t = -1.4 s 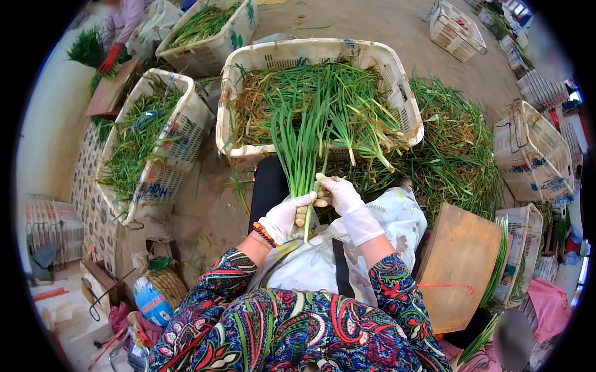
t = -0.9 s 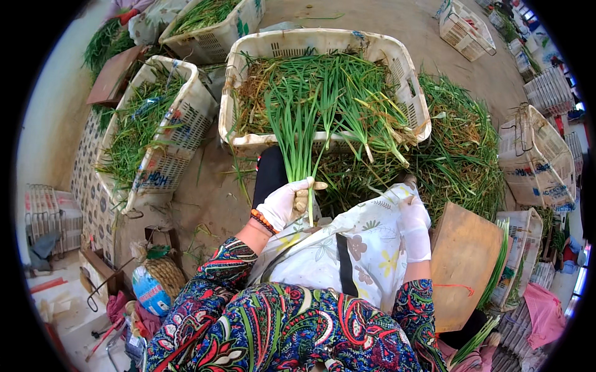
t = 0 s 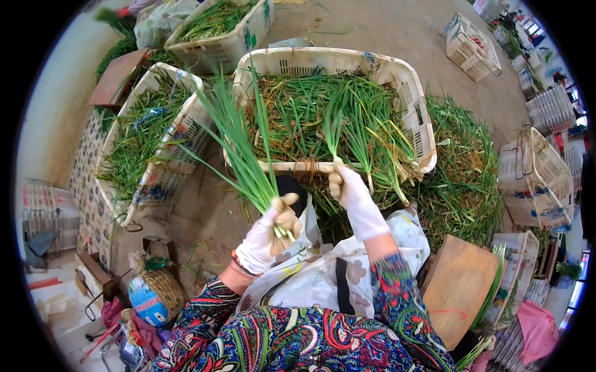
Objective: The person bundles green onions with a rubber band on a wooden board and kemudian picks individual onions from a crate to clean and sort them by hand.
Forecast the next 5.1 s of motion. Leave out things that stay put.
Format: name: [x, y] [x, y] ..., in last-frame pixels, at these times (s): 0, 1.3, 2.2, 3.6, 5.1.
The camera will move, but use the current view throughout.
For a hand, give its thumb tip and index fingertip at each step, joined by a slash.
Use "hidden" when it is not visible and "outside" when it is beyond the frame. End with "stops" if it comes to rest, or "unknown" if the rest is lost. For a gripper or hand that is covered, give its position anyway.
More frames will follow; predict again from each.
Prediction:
bunch of green onions: [248, 167] [266, 212] [297, 163] [288, 177] [296, 174]
green onion with pale stem: [363, 153] [363, 153] [346, 186] [329, 181] hidden
green onion with yellowed leaves: [391, 169] [391, 169] [391, 169] [391, 169] [389, 157]
left hand: [275, 199]/[292, 204] [256, 259]/[268, 277] [324, 197]/[330, 203] [309, 205]/[322, 205] [313, 198]/[325, 202]
right hand: [342, 165]/[333, 172] [296, 191]/[289, 198] [347, 216]/[335, 239] [329, 220]/[332, 226] [378, 177]/[386, 185]

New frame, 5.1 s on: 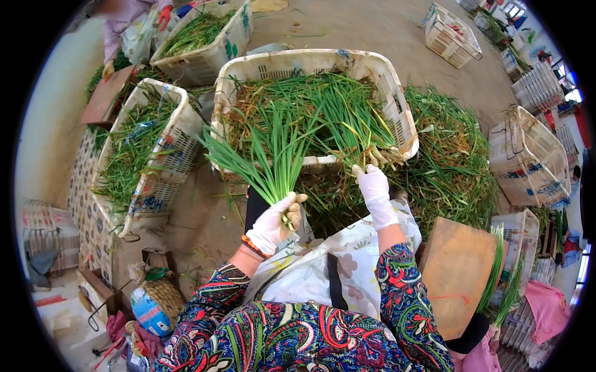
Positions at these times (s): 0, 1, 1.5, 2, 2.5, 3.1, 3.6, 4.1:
bunch of green onions: [272, 172] [274, 155] [270, 181] [272, 180] [275, 180] [283, 166] [272, 172] [281, 183]
green onion with yellowed leaves: [359, 144] [320, 168] [305, 189] [307, 185] [309, 188] [309, 172] [308, 184] [298, 191]
left hand: [290, 194]/[303, 196] [301, 176]/[309, 181] [299, 217]/[309, 217] [304, 218]/[310, 213] [305, 214]/[312, 214] [306, 199]/[313, 198] [292, 199]/[301, 200] [300, 215]/[314, 215]
right hand: [355, 167]/[364, 174] [334, 191]/[316, 209] [306, 231]/[317, 232] [313, 198]/[309, 201] [315, 216]/[315, 220] [337, 221]/[334, 225] [316, 216]/[309, 225] [306, 230]/[303, 248]

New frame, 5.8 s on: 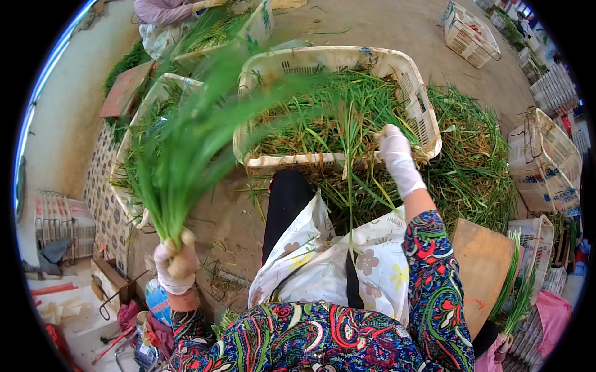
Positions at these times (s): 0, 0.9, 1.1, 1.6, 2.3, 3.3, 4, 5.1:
bunch of green onions: [182, 167] [289, 170] [295, 168] [316, 152] [304, 141] [309, 152] [307, 156] [293, 185]
green onion with drooping leaves: [372, 121] [367, 152] [346, 178] [348, 183] [339, 165] [343, 167] [337, 176] hidden
left hand: [174, 239]/[187, 222] [310, 197]/[321, 199] [321, 200]/[330, 202] [344, 191]/[344, 193] [337, 160]/[340, 162] [335, 183]/[337, 187] [332, 183]/[339, 183] [304, 237]/[319, 234]
right hand: [377, 134]/[380, 141] [368, 180]/[359, 198] [337, 221]/[334, 245] [340, 202]/[341, 210] [405, 215]/[409, 218] [339, 193]/[336, 201] [345, 208]/[343, 214] [306, 172]/[307, 176]

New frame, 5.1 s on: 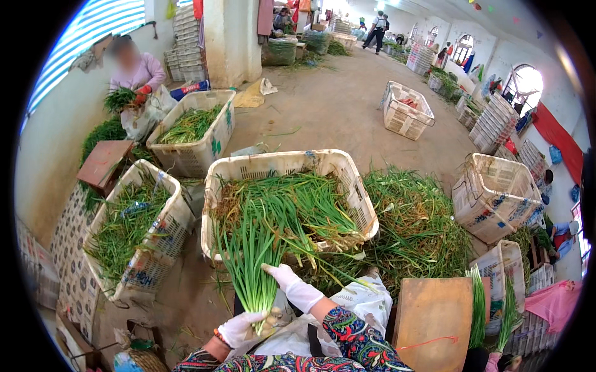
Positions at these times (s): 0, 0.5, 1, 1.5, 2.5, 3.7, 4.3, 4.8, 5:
bunch of green onions: [253, 274] [225, 251] [277, 257] [274, 261] [276, 261] [241, 243] [262, 251] [268, 256] [271, 252]
green onion with withered sheath: hidden hidden hidden hidden hidden [300, 235] [308, 259] [301, 260] [298, 260]
left hand: [266, 313]/[279, 311] [230, 330]/[246, 320] [280, 303]/[289, 304] [284, 317]/[295, 326] [285, 295]/[298, 296] [236, 253]/[249, 251] [280, 275]/[286, 276] [287, 282]/[294, 283] [288, 283]/[295, 283]
right hand: [264, 264]/[264, 268] [332, 210]/[316, 221] [284, 290]/[279, 304] [271, 300]/[257, 305] [275, 312]/[270, 317] [305, 252]/[310, 262] [309, 278]/[307, 293] [301, 283]/[307, 286] [296, 284]/[297, 288]

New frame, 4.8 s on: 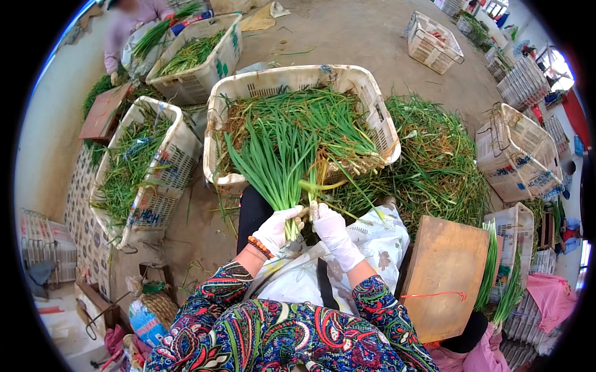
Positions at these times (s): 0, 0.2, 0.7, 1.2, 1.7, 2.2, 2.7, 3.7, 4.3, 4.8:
bunch of green onions: [277, 177] [280, 172] [292, 168] [288, 163] [287, 168] [269, 164] [257, 174] [283, 175] [286, 174] [276, 181]
green onion with withered sheath: [314, 181] [310, 181] [313, 181] [309, 186] [310, 186] [349, 169] [376, 137] [300, 188] hidden hidden
left hand: [297, 207]/[305, 208] [299, 208]/[306, 208] [304, 203]/[309, 205] [299, 198]/[308, 199] [301, 202]/[308, 203] [269, 186]/[284, 189] [266, 198]/[280, 196] [282, 217]/[288, 219] [286, 213]/[293, 215] [273, 221]/[284, 221]
right hand: [312, 208]/[319, 212] [307, 209]/[309, 214] [306, 203]/[306, 213] [396, 126]/[411, 116] [298, 213]/[301, 225] [378, 193]/[364, 206] [408, 172]/[404, 171] [293, 210]/[297, 210] [293, 220]/[293, 215] [415, 199]/[410, 201]

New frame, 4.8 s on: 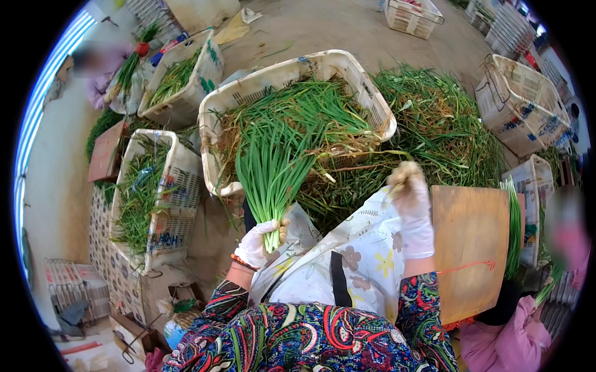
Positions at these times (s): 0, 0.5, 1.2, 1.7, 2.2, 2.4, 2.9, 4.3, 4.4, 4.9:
bunch of green onions: [270, 181] [252, 169] [231, 186] [189, 173] [282, 169] [279, 173] [269, 173] [247, 175] [251, 176] [264, 167]
small green onion: hidden hidden hidden hidden hidden hidden hidden [312, 170] [312, 177] [297, 188]
left hand: [274, 221]/[287, 219] [263, 225]/[276, 215] [236, 250]/[255, 234] [201, 244]/[218, 225] [300, 212]/[311, 214] [299, 215]/[310, 217] [286, 206]/[298, 202] [267, 194]/[279, 189] [274, 195]/[283, 190] [289, 188]/[295, 186]
right hand: [412, 171]/[408, 174] [316, 201]/[322, 195] [346, 156]/[363, 138] [394, 114]/[406, 104] [294, 227]/[306, 226] [292, 232]/[304, 229] [290, 222]/[292, 236] [332, 195]/[329, 208] [327, 202]/[323, 216] [329, 227]/[332, 233]

